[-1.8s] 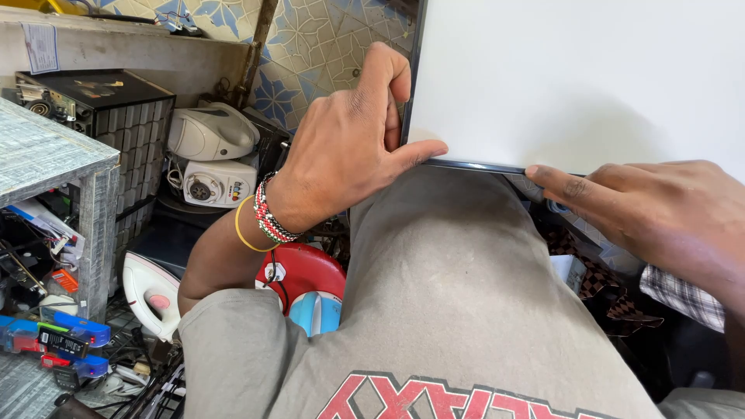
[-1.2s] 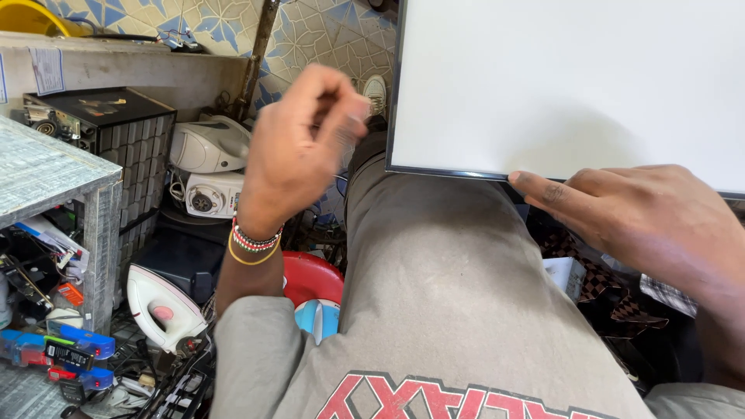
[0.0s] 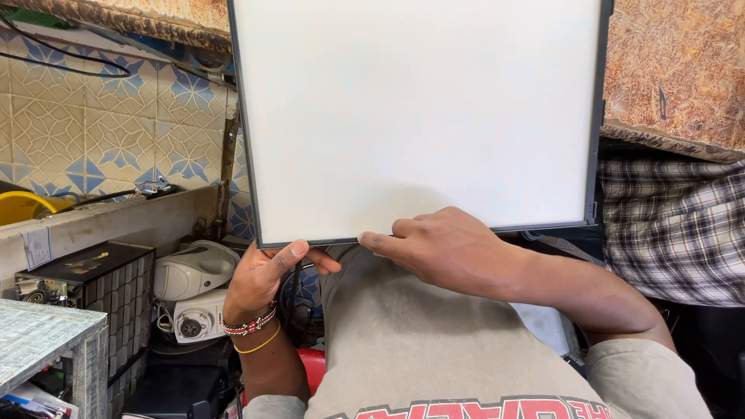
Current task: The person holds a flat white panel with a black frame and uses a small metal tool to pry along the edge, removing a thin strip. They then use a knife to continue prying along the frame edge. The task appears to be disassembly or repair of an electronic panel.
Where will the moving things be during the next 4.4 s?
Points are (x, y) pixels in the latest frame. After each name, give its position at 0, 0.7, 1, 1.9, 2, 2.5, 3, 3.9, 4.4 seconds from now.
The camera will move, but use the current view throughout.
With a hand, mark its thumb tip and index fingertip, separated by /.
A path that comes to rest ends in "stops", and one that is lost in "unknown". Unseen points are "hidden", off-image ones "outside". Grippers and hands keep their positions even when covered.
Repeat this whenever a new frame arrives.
white panel with black frame: (421, 105) (387, 72) (389, 72) (407, 101) (408, 126) (383, 148) (388, 162) (395, 164) (394, 165)
thin black and white strip: (347, 241) hidden hidden hidden hidden (393, 238) (419, 242) (436, 234) (436, 235)
left hand: (299, 245)/(327, 252) (282, 235)/(309, 249) (316, 229)/(331, 247) (326, 230)/(357, 254) (322, 231)/(355, 250) (324, 229)/(353, 252) (325, 228)/(353, 252) stops
right hand: (388, 249)/(359, 238) (386, 250)/(349, 235) (380, 249)/(344, 233) (398, 253)/(359, 242) (406, 252)/(373, 243) (462, 251)/(412, 243) (499, 259)/(437, 245) (508, 246)/(455, 230) (508, 244)/(450, 231)

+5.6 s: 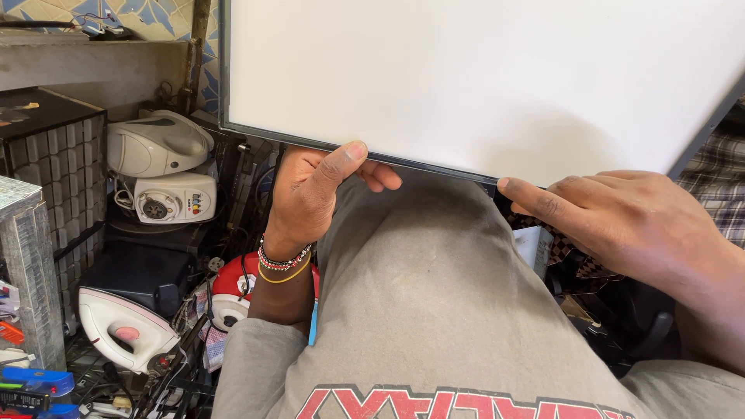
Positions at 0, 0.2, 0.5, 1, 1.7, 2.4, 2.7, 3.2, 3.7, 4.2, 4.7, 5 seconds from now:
white panel with black frame: (466, 72) (465, 71) (462, 71) (462, 71) (463, 73) (472, 74) (472, 74) (454, 63) (450, 45) (443, 43) (436, 46) (436, 48)
thin black and white strip: (487, 180) (486, 181) (482, 179) (482, 179) (481, 177) (489, 185) (487, 182) (606, 238) (641, 234) (658, 219) (632, 216) (631, 216)
left hand: (360, 146)/(387, 186) (361, 146)/(388, 185) (358, 146)/(386, 186) (358, 146)/(386, 186) (399, 166)/(413, 193) (482, 167)/(478, 205) (480, 169)/(489, 209) (470, 172)/(465, 218) (455, 170)/(449, 212) (449, 171)/(443, 213) stops
right hand: (585, 203)/(515, 183) (587, 202)/(514, 182) (576, 200)/(509, 179) (568, 201)/(505, 178) (569, 192)/(506, 179) (572, 199)/(501, 179) (569, 193)/(504, 185) (652, 284)/(631, 253) (679, 255)/(656, 240) (705, 246)/(639, 227) (695, 269)/(626, 222) (694, 265)/(623, 218)

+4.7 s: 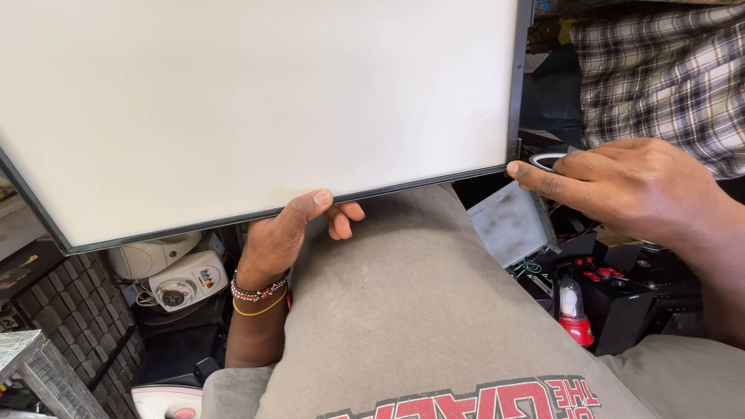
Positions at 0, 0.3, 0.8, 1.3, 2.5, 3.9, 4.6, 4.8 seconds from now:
white panel with black frame: (256, 93) (255, 95) (257, 100) (260, 99) (267, 96) outside (269, 81) (276, 89)
thin black and white strip: (536, 158) (534, 158) (537, 159) (538, 160) (533, 155) (531, 180) (526, 181) (525, 172)
left hand: (324, 195)/(341, 233) (323, 194)/(342, 232) (320, 198)/(340, 234) (319, 200)/(336, 231) (327, 192)/(345, 229) (460, 160)/(443, 199) (490, 156)/(478, 194) (495, 159)/(484, 201)
right hand: (625, 185)/(522, 170) (621, 181)/(519, 167) (601, 205)/(523, 169) (609, 199)/(522, 170) (584, 150)/(518, 160) (544, 180)/(528, 166) stops

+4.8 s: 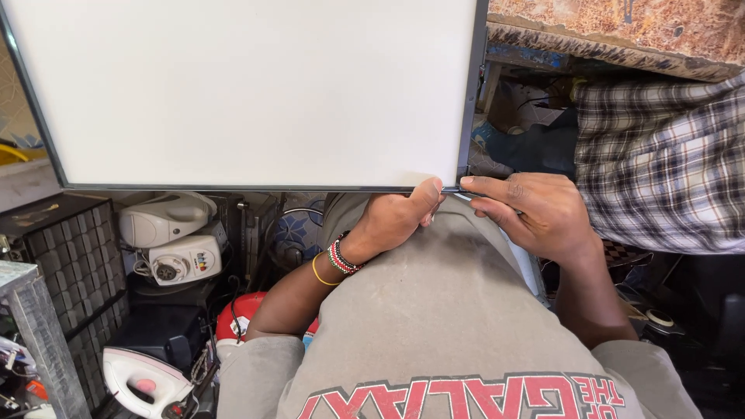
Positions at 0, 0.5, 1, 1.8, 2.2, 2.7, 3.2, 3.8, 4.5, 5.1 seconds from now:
white panel with black frame: (250, 84) (250, 90) (252, 99) outside outside outside outside (257, 62) (257, 82) (241, 29)
thin black and white strip: (462, 196) (467, 196) (464, 197) (469, 190) (471, 192) (482, 185) (485, 190) (481, 184) (460, 198) (445, 209)
small metal blade: (629, 10) (629, 10) (629, 10) (629, 10) (629, 10) (629, 10) (595, 36) (522, 167) (470, 195) (467, 197)
left hand: (440, 180)/(426, 217) (451, 177)/(437, 202) (405, 189)/(411, 216) (412, 173)/(406, 206) (428, 204)/(421, 194) (459, 191)/(476, 173) (467, 195)/(484, 171) (441, 181)/(451, 212) (451, 180)/(446, 212) (451, 180)/(447, 208)
right hand: (476, 200)/(465, 183) (474, 198)/(470, 168) (474, 202)/(473, 164) (481, 196)/(477, 151) (483, 193)/(481, 141) (588, 56)/(623, 6) (578, 47)/(596, 30) (537, 150)/(538, 143) (477, 197)/(476, 184) (465, 183)/(459, 187)

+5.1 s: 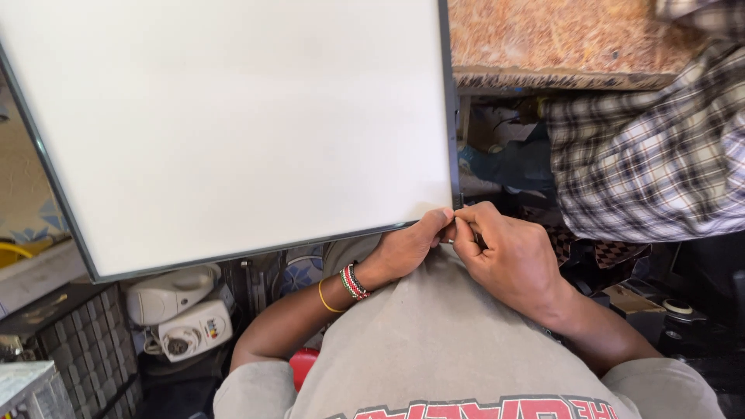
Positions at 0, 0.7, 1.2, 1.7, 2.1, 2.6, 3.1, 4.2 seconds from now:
white panel with black frame: (244, 116) (237, 100) (251, 128) (250, 132) (247, 136) (251, 139) (245, 131) (234, 76)
thin black and white strip: (449, 241) (460, 233) (459, 223) (457, 225) (457, 224) (455, 231) stops
right hand: (463, 216)/(459, 221) (486, 224)/(479, 210) (477, 227)/(470, 213) (473, 228)/(467, 218) (474, 226)/(467, 218) (464, 218)/(458, 216) (468, 220)/(465, 212) (487, 228)/(477, 215)

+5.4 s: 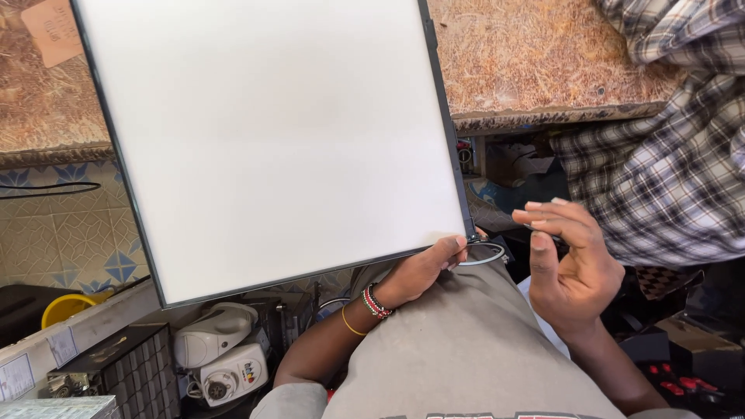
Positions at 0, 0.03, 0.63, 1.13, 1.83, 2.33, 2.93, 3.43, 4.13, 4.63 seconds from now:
white panel with black frame: (274, 130) (273, 130) (274, 133) (283, 176) (289, 192) (273, 147) (273, 143) (285, 177) (271, 157) (270, 133)
thin black and white strip: (489, 256) (489, 256) (474, 262) (470, 254) (468, 259) (468, 260) (470, 258) (469, 255) (464, 258) (473, 257)
small metal blade: (536, 229) (536, 230) (482, 251) (476, 243) (472, 247) (471, 243) stops
right hand: (534, 232)/(531, 231) (536, 232)/(531, 230) (487, 255)/(483, 243) (488, 249)/(487, 237) (479, 246)/(478, 239) (478, 235)/(474, 236) (485, 242)/(482, 235) (482, 245)/(479, 237) (473, 235)/(476, 238) (480, 234)/(474, 239)

